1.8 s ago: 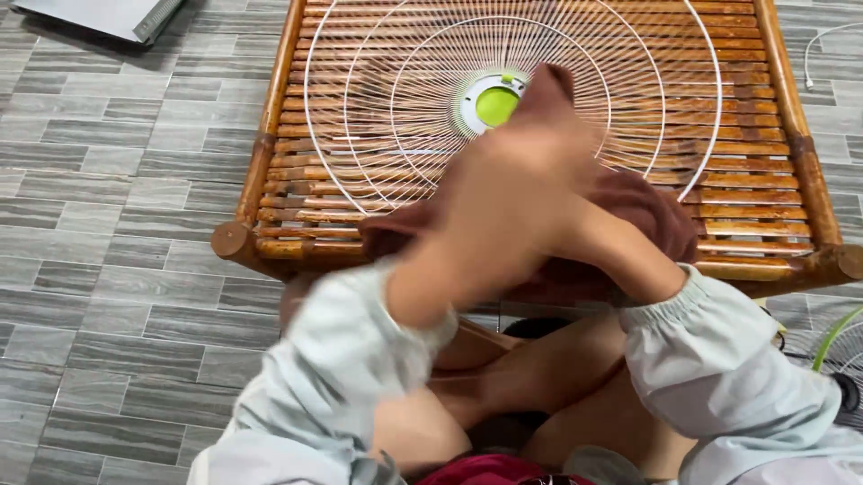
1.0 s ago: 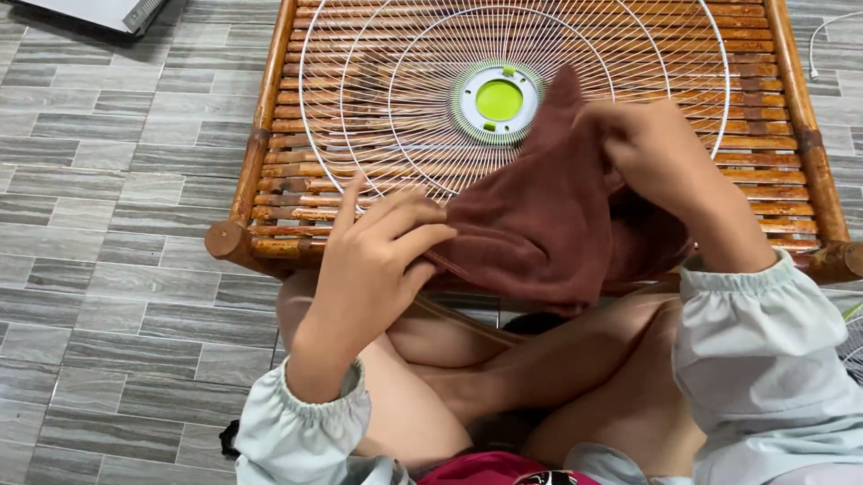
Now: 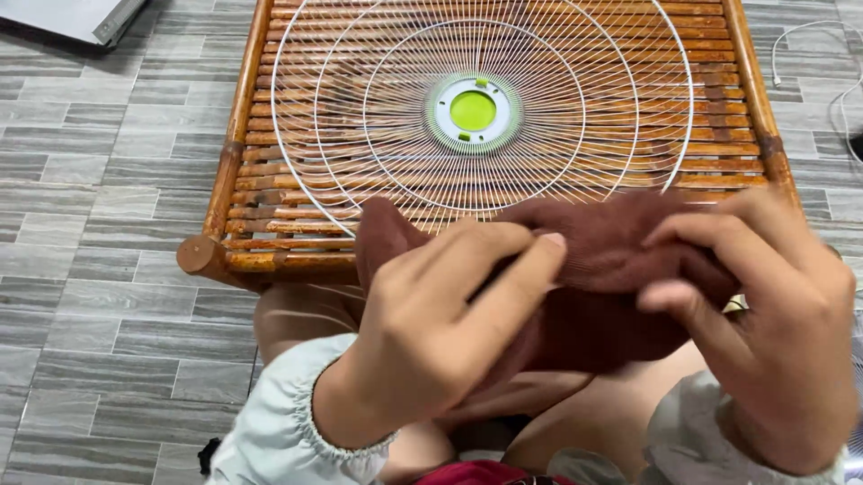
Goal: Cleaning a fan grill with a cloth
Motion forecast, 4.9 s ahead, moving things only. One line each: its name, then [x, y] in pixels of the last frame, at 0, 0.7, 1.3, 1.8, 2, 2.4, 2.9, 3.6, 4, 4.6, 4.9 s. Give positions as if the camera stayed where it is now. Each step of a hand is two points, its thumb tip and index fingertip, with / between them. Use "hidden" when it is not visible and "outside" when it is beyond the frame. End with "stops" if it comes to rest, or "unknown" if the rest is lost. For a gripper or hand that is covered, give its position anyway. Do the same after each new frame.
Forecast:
white wire fan grill with green hub: [472, 110] [472, 110] [457, 93] [459, 92] [462, 94] [463, 90] [462, 93] [468, 102] [465, 97] [455, 91] [465, 91]
brown cloth: [580, 276] [632, 226] [519, 219] [517, 206] [518, 237] [529, 210] [512, 235] [501, 233] [534, 173] [536, 159] [509, 184]
left hand: [560, 288]/[553, 239] [288, 173]/[264, 146] [369, 234]/[277, 175] [371, 231]/[288, 174] [371, 231]/[290, 175] [376, 232]/[299, 174] [370, 218]/[295, 173] [356, 210]/[356, 199] [379, 210]/[374, 186] [369, 220]/[348, 163] [398, 223]/[358, 176]
right hand: [646, 292]/[662, 230] [628, 252]/[635, 165] [464, 176]/[440, 143] [468, 164]/[444, 132] [438, 238]/[408, 225] [458, 175]/[431, 158] [418, 244]/[389, 222] [401, 241]/[370, 212] [431, 168]/[417, 139] [435, 147]/[433, 124] [411, 186]/[390, 161]

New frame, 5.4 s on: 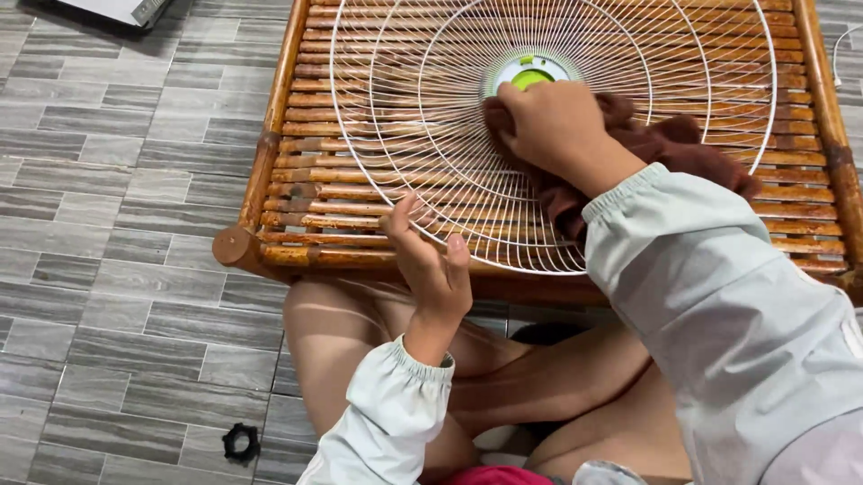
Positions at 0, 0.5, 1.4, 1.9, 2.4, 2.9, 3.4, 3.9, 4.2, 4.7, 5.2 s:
white wire fan grill with green hub: [531, 89] [538, 96] [522, 99] [529, 111] [520, 104] [520, 96] [512, 96] [498, 104] [498, 106] [492, 106] [504, 123]
brown cloth: [614, 155] [569, 192] [626, 142] [588, 211] [617, 164] [599, 158] [558, 192] [592, 141] [583, 145] [587, 147] [540, 219]
left hand: [461, 238]/[412, 190] [463, 238]/[429, 209] [402, 224]/[393, 218] [429, 250]/[419, 240] [460, 266]/[446, 261] [484, 261]/[472, 257] [484, 260]/[476, 256] [321, 161]/[298, 147] [321, 154]/[307, 115] [328, 181]/[306, 134] [340, 195]/[317, 155]
right hand: [505, 135]/[506, 109] [443, 189]/[435, 171] [505, 147]/[491, 127] [466, 258]/[433, 237] [500, 170]/[477, 146] [485, 148]/[466, 126] [445, 209]/[420, 198] [491, 158]/[468, 138] [474, 178]/[455, 163] [476, 147]/[463, 132] [414, 248]/[399, 222]

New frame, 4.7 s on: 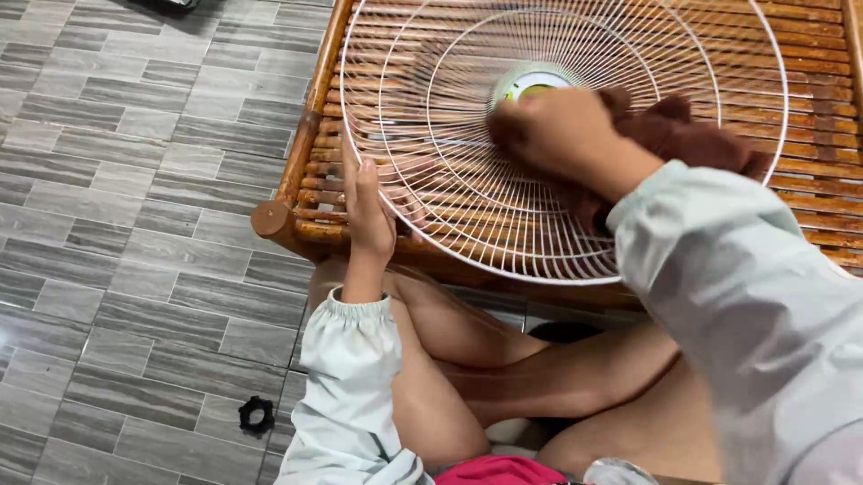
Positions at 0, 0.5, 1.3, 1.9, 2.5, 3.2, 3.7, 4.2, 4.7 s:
white wire fan grill with green hub: [538, 102] [548, 120] [538, 107] [552, 104] [543, 103] [534, 101] [529, 96] [521, 100] [527, 107]
brown cloth: [627, 151] [577, 219] [570, 201] [575, 200] [562, 205] [576, 195] [603, 173] [616, 158] [605, 183]
left hand: [369, 166]/[348, 118] [379, 182]/[357, 141] [417, 227]/[373, 191] [443, 236]/[392, 198] [471, 257]/[424, 232] [539, 275]/[465, 264] [559, 285]/[479, 272] [359, 190]/[321, 170] [391, 208]/[339, 165]
right hand: [513, 143]/[501, 127] [447, 240]/[433, 212] [442, 224]/[429, 195] [454, 231]/[441, 203] [437, 225]/[421, 202] [454, 220]/[438, 202] [487, 175]/[479, 150] [499, 181]/[486, 162] [489, 250]/[459, 231]

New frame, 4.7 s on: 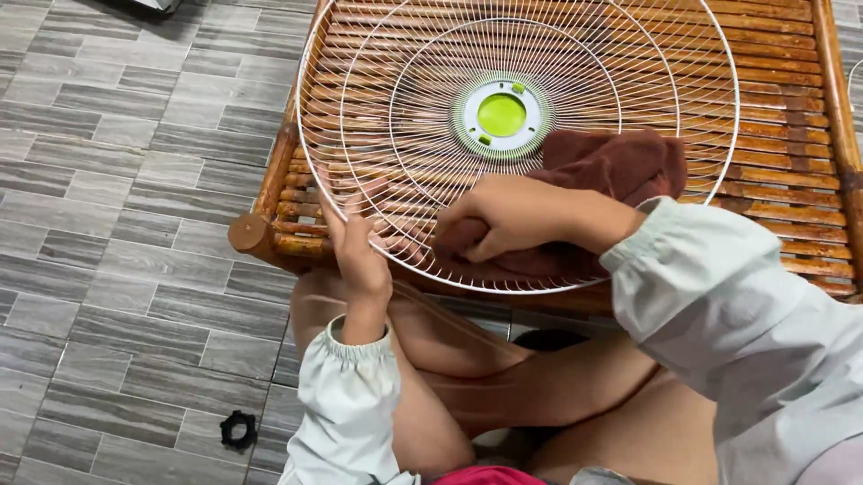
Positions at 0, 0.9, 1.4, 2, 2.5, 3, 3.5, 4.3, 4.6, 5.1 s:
white wire fan grill with green hub: [502, 115] [506, 109] [503, 107] [504, 101] [510, 98] [511, 101] [508, 101] [512, 98] [508, 107] [511, 100]
brown cloth: [580, 189] [569, 173] [554, 192] [564, 166] [557, 165] [549, 206] [565, 166] [565, 157] [532, 202] [595, 154]
left hand: [370, 219]/[316, 178] [384, 225]/[322, 175] [386, 228]/[328, 179] [389, 233]/[324, 179] [393, 229]/[325, 174] [383, 219]/[326, 179] [367, 214]/[322, 185] [375, 210]/[329, 179] [363, 213]/[324, 183] [371, 216]/[331, 178]
right hand: [468, 258]/[438, 240] [453, 204]/[438, 182] [456, 261]/[419, 240] [450, 204]/[433, 183] [442, 174]/[423, 150] [435, 254]/[412, 239] [444, 162]/[438, 140] [454, 150]/[444, 122] [413, 234]/[394, 207] [476, 141]/[484, 123]

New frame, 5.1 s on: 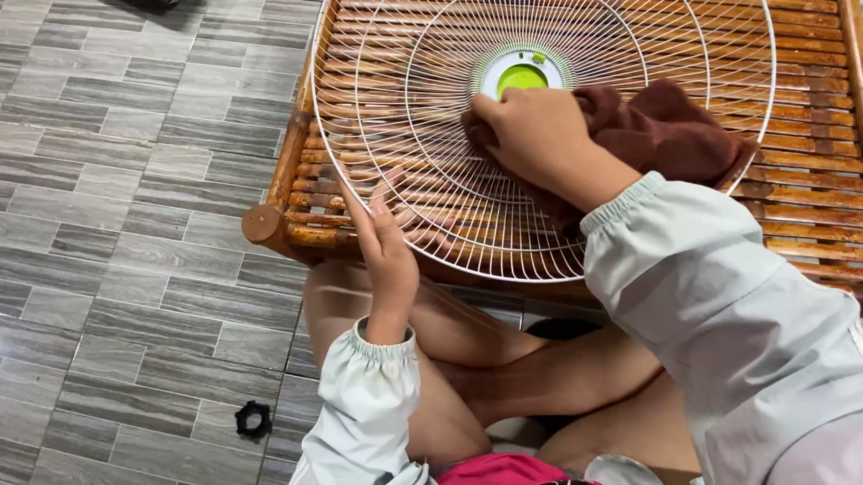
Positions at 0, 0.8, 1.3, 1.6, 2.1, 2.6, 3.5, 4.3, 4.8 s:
white wire fan grill with green hub: [522, 86] [493, 93] [487, 89] [493, 90] [491, 93] [490, 98] [481, 77] [496, 86] [499, 90]
brown cloth: [607, 141] [594, 145] [582, 145] [545, 178] [582, 148] [546, 179] [578, 127] [574, 142] [559, 174]
left hand: [379, 206]/[338, 169] [449, 246]/[399, 230] [468, 260]/[416, 244] [476, 258]/[411, 242] [456, 263]/[392, 244] [345, 192]/[325, 168] [389, 215]/[349, 184] [388, 215]/[365, 186] [397, 215]/[368, 197]
right hand: [485, 130]/[493, 111] [475, 160]/[459, 136] [457, 153]/[463, 138] [439, 230]/[417, 213] [451, 165]/[454, 154] [444, 246]/[411, 226] [468, 143]/[458, 127] [462, 174]/[441, 154] [453, 213]/[431, 195]

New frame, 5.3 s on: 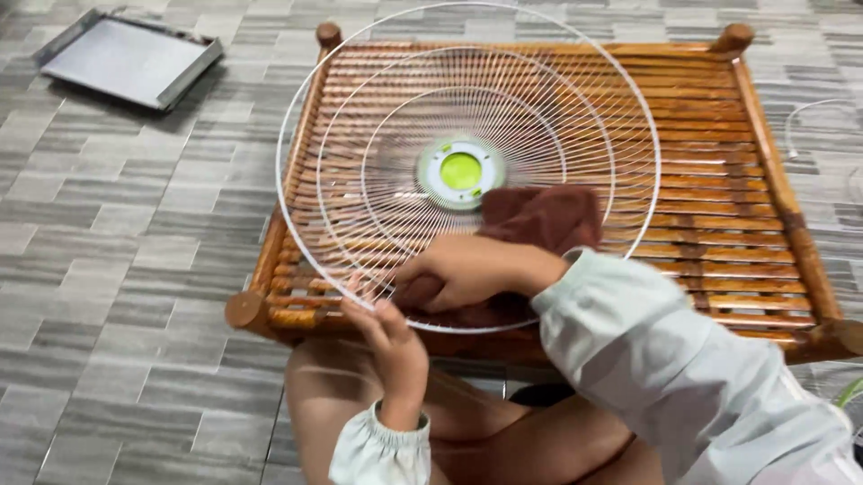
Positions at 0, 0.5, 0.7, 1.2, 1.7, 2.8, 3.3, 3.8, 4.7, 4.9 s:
white wire fan grill with green hub: [461, 171] [464, 164] [465, 165] [464, 168] [471, 161] [471, 161] [471, 161] [462, 159] [479, 151] [480, 152]
brown cloth: [519, 240] [548, 214] [519, 237] [526, 226] [526, 226] [526, 226] [526, 226] [540, 211] [566, 199] [539, 219]
left hand: [381, 286]/[346, 276] [392, 299]/[350, 270] [393, 302]/[356, 271] [384, 302]/[351, 274] [425, 352]/[415, 354] [402, 345]/[404, 347] [411, 365]/[420, 356] [326, 210]/[298, 187] [351, 221]/[305, 193] [325, 215]/[298, 193]
right hand: [435, 303]/[400, 290] [442, 238]/[433, 230] [427, 294]/[406, 283] [580, 268]/[597, 203] [756, 292]/[774, 268] [811, 317]/[819, 302] [813, 308]/[843, 286] [444, 255]/[421, 208] [465, 187]/[455, 161] [438, 238]/[420, 208]

